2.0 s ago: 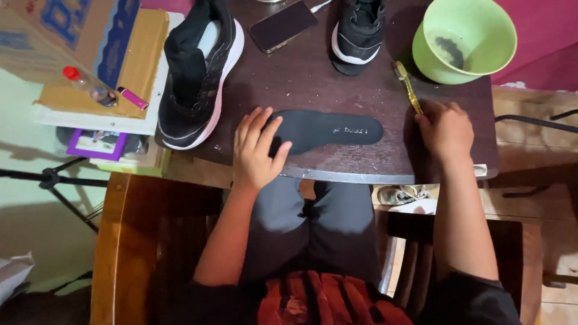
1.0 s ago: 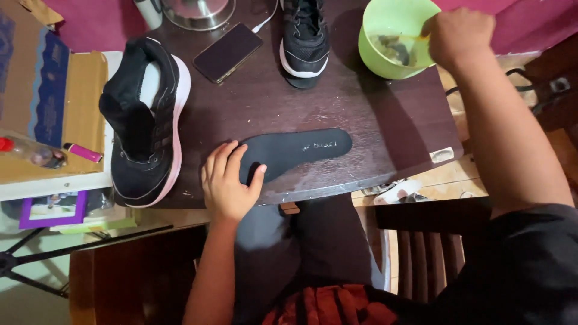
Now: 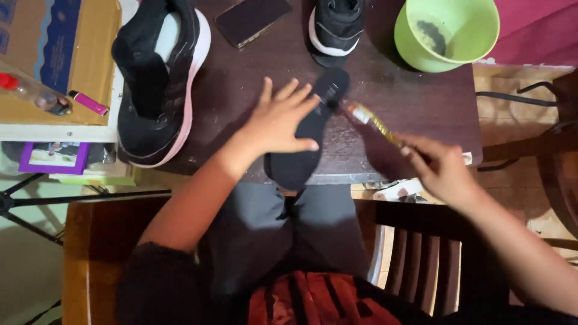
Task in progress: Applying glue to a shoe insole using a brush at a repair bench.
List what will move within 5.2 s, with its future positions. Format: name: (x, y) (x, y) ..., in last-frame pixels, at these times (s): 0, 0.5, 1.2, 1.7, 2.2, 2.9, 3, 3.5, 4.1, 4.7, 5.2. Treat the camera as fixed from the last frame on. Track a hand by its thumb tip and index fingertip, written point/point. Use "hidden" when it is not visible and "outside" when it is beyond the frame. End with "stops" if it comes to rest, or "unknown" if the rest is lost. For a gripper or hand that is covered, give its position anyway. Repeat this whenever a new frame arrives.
black insole with white lettering: (311, 126) (333, 145) (336, 159) stops
yellow toothbrush: (388, 134) (383, 146) (401, 139) (389, 149) (384, 150) (391, 132) (383, 141) (392, 131) (391, 133) (378, 139) (389, 136)
left hand: (313, 146)/(317, 95) (339, 168)/(336, 111) (340, 176)/(342, 124) (338, 161)/(340, 122) (338, 163)/(340, 123) (338, 164)/(339, 124) (338, 164)/(339, 124) (340, 163)/(339, 123) (340, 166)/(338, 128) (338, 166)/(333, 135) (342, 168)/(337, 134)
right hand: (406, 151)/(397, 133) (395, 165)/(387, 155) (410, 166)/(403, 155) (412, 162)/(405, 150) (396, 165)/(392, 155) (395, 154)/(394, 149) (396, 152)/(396, 147) (393, 151)/(392, 144) (393, 154)/(390, 147) (389, 156)/(385, 148) (395, 155)/(393, 152)

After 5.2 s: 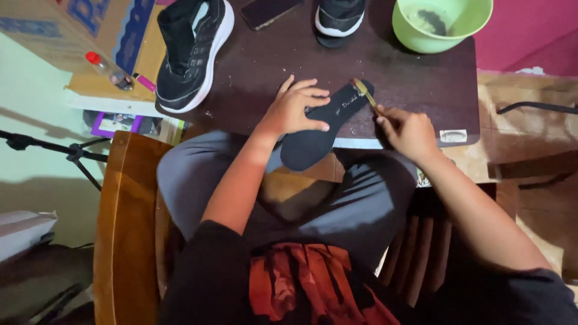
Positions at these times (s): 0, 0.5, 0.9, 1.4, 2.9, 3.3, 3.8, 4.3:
yellow toothbrush: (375, 107) (367, 113) (374, 106) (372, 111) (389, 113) (374, 109) (357, 122) (366, 109)
left hand: (328, 131)/(328, 102) (327, 129)/(326, 101) (325, 125)/(326, 101) (326, 116)/(328, 100) (321, 130)/(324, 102) (323, 130)/(324, 102) (319, 138)/(319, 119) (317, 155)/(322, 113)
right hand: (379, 124)/(379, 122) (374, 124)/(373, 119) (375, 124)/(374, 118) (382, 126)/(383, 121) (406, 125)/(404, 123) (389, 125)/(385, 122) (376, 132)/(372, 130) (373, 130)/(367, 127)

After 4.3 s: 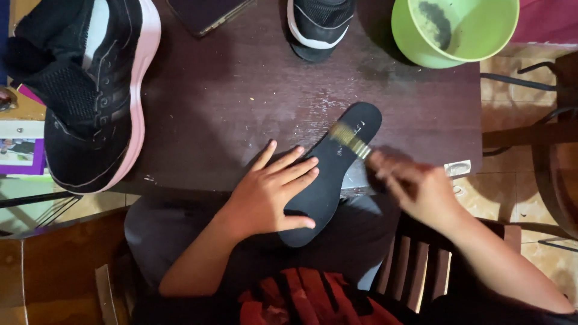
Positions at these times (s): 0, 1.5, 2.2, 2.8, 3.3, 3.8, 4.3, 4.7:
yellow toothbrush: (368, 155) (384, 166) (360, 179) (355, 175) (358, 165) (367, 149) (382, 135) (396, 128)
left hand: (316, 231)/(317, 172) (315, 217)/(316, 172) (318, 218)/(317, 174) (320, 218)/(318, 174) (320, 216)/(318, 173) (319, 216)/(317, 172) stops
right hand: (379, 185)/(372, 182) (398, 188)/(392, 173) (370, 192)/(360, 179) (381, 188)/(378, 189) (372, 187)/(370, 188) (374, 182)/(377, 183) (396, 168)/(390, 158) (410, 165)/(409, 153)

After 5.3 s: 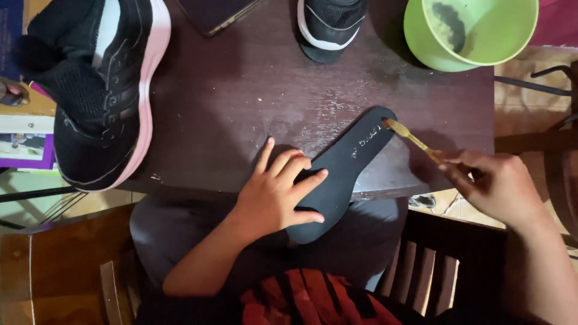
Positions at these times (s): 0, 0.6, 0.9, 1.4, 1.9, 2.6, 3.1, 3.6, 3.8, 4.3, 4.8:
yellow toothbrush: (424, 147) (412, 142) (387, 157) (423, 157) (419, 166) (423, 159) (414, 136) (401, 147) (405, 141) (397, 149) (399, 144)
right hand: (446, 182)/(437, 170) (423, 166)/(417, 155) (414, 170)/(406, 162) (440, 181)/(435, 166) (440, 188)/(433, 175) (439, 189)/(431, 177) (427, 172)/(424, 169) (415, 182)/(414, 171) (423, 183)/(416, 171) (415, 188)/(407, 176) (411, 180)/(405, 173)

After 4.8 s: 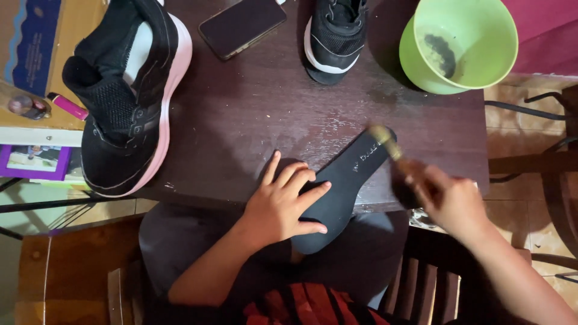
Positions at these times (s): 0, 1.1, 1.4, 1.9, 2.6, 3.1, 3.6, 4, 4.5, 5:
yellow toothbrush: (399, 160) (394, 159) (382, 172) (388, 170) (395, 165) (392, 170) (372, 191) (403, 160) (374, 182) (368, 189)
right hand: (411, 195)/(405, 187) (401, 197)/(401, 186) (393, 200)/(395, 195) (396, 196)/(397, 190) (400, 197)/(397, 185) (404, 192)/(397, 180) (404, 199)/(393, 198) (406, 189)/(400, 172) (400, 197)/(392, 187) (396, 208)/(388, 199)

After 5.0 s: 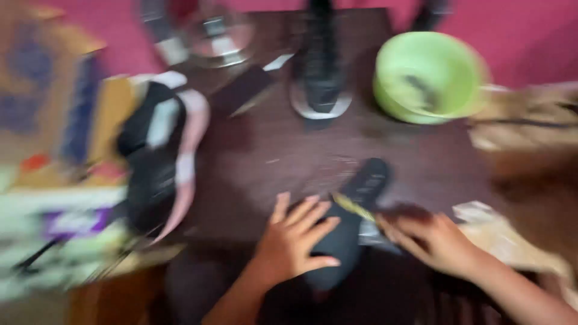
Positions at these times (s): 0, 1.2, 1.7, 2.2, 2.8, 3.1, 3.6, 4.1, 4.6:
yellow toothbrush: (372, 218) (381, 204) (393, 184) (391, 186) (366, 214) (377, 203) (382, 204) (416, 184) (394, 189)
left hand: (338, 265)/(338, 223) (334, 283)/(330, 222) (328, 297)/(337, 225) (326, 294)/(338, 224) (325, 292)/(340, 223) (325, 293)/(340, 223) (334, 302)/(337, 226) (358, 246)/(353, 206) (362, 260)/(364, 203)
right hand: (401, 234)/(392, 225) (404, 225)/(392, 207) (408, 216)/(398, 197) (403, 212)/(395, 195) (394, 223)/(381, 212) (394, 223)/(384, 206) (399, 223)/(388, 207) (432, 198)/(438, 184) (404, 182)/(414, 185)

